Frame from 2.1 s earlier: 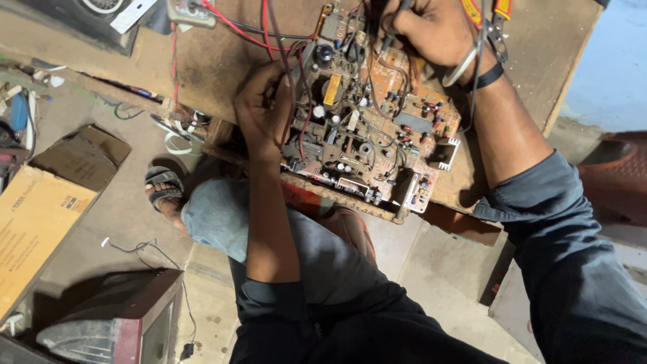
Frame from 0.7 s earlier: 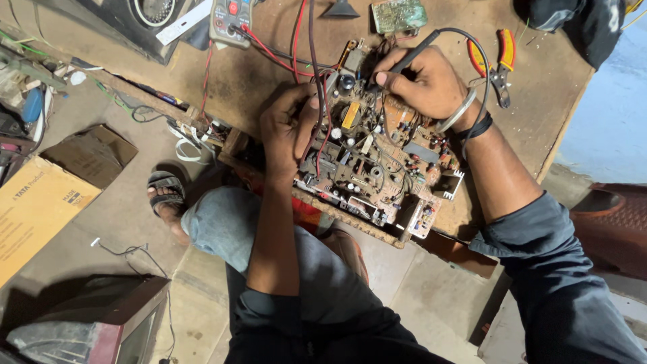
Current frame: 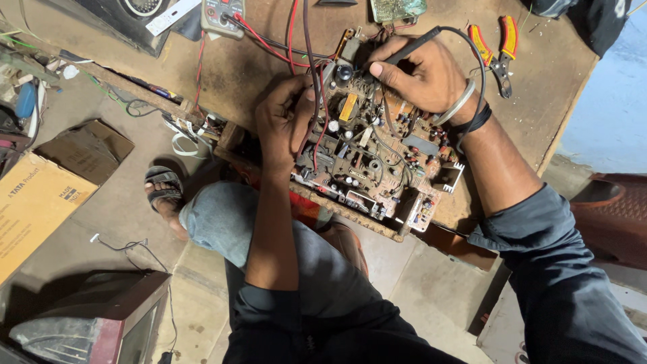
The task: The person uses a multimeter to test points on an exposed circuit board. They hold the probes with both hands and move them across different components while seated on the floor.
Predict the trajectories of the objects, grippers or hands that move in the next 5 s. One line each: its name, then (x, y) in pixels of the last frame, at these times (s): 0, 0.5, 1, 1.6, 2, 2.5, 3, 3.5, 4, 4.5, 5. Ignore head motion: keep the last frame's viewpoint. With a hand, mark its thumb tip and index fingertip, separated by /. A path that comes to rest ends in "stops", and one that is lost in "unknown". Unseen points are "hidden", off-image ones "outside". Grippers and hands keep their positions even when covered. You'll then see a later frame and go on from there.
black multimeter probe: (403, 53) (404, 59) (398, 58) (394, 68) (397, 65) (397, 66) (404, 60) (405, 59) (401, 60) stops
right hand: (375, 70)/(374, 65) (382, 76)/(377, 71) (373, 72)/(378, 65) (371, 81)/(375, 72) (373, 77)/(380, 72) (373, 78)/(380, 75) (380, 76)/(389, 79) (381, 78)/(380, 80) (380, 77)/(383, 73) (378, 76)/(388, 74) (375, 77)/(380, 72)

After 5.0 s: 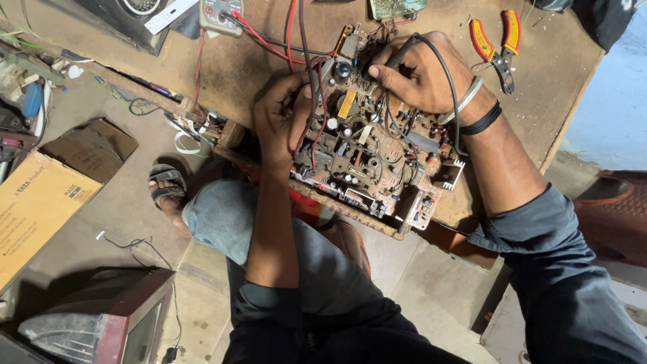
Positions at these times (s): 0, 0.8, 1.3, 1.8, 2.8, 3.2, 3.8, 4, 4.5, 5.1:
right hand: (374, 72)/(379, 68) (373, 79)/(376, 71) (373, 83)/(374, 76) (377, 83)/(379, 81) (373, 82)/(375, 79) (373, 83)/(375, 78) (373, 82)/(376, 79) (373, 82)/(376, 79) (376, 79)/(382, 82) (371, 82)/(376, 87)

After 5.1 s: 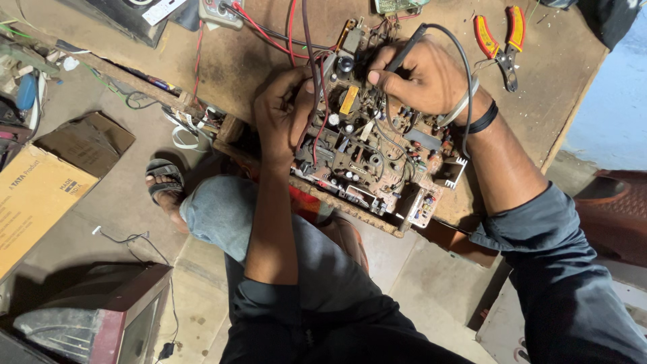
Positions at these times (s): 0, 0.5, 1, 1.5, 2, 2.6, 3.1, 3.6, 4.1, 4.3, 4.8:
black multimeter probe: (400, 56) (400, 59) (391, 69) (397, 64) (403, 58) (400, 60) (408, 55) (424, 50) (433, 49) stops
right hand: (375, 78)/(380, 83) (375, 80)/(382, 83) (366, 91)/(376, 87) (368, 80)/(385, 91) (376, 71)/(382, 82) (374, 77)/(380, 89) (382, 66)/(401, 75) (401, 73)/(395, 69) (407, 74)/(400, 69) (407, 74)/(399, 71) (407, 78)/(400, 75)

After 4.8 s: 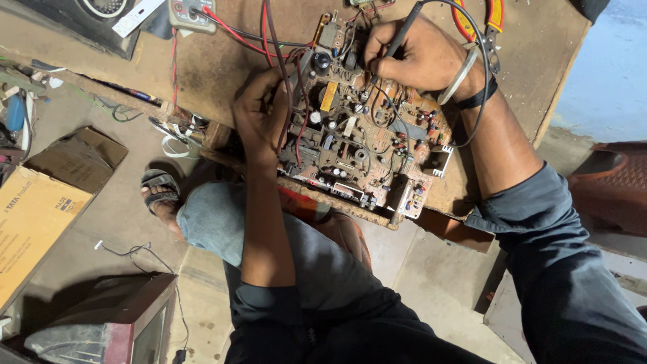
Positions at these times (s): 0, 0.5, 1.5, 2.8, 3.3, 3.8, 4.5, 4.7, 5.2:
right hand: (379, 68)/(372, 65) (375, 69)/(370, 66) (369, 66)/(366, 63) (369, 65)/(365, 64) (369, 67)/(364, 63) (370, 67)/(365, 65) (370, 45)/(368, 41) (369, 49)/(367, 45) (366, 54)/(363, 46)

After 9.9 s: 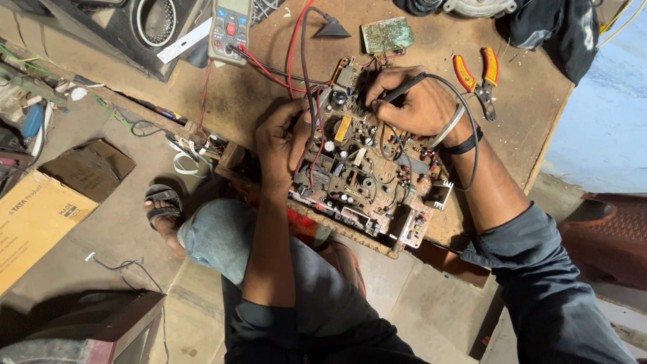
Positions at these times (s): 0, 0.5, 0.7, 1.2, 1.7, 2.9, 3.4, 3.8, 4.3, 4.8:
black multimeter probe: (398, 92) (398, 91) (399, 91) (398, 90) (398, 90) (402, 82) (402, 83) (397, 77) stops
right hand: (379, 108)/(373, 100) (378, 108)/(372, 100) (378, 108)/(373, 99) (378, 108)/(373, 100) (378, 106)/(374, 99) (375, 94)/(381, 86) (373, 92)/(380, 85) (368, 92)/(377, 81) stops

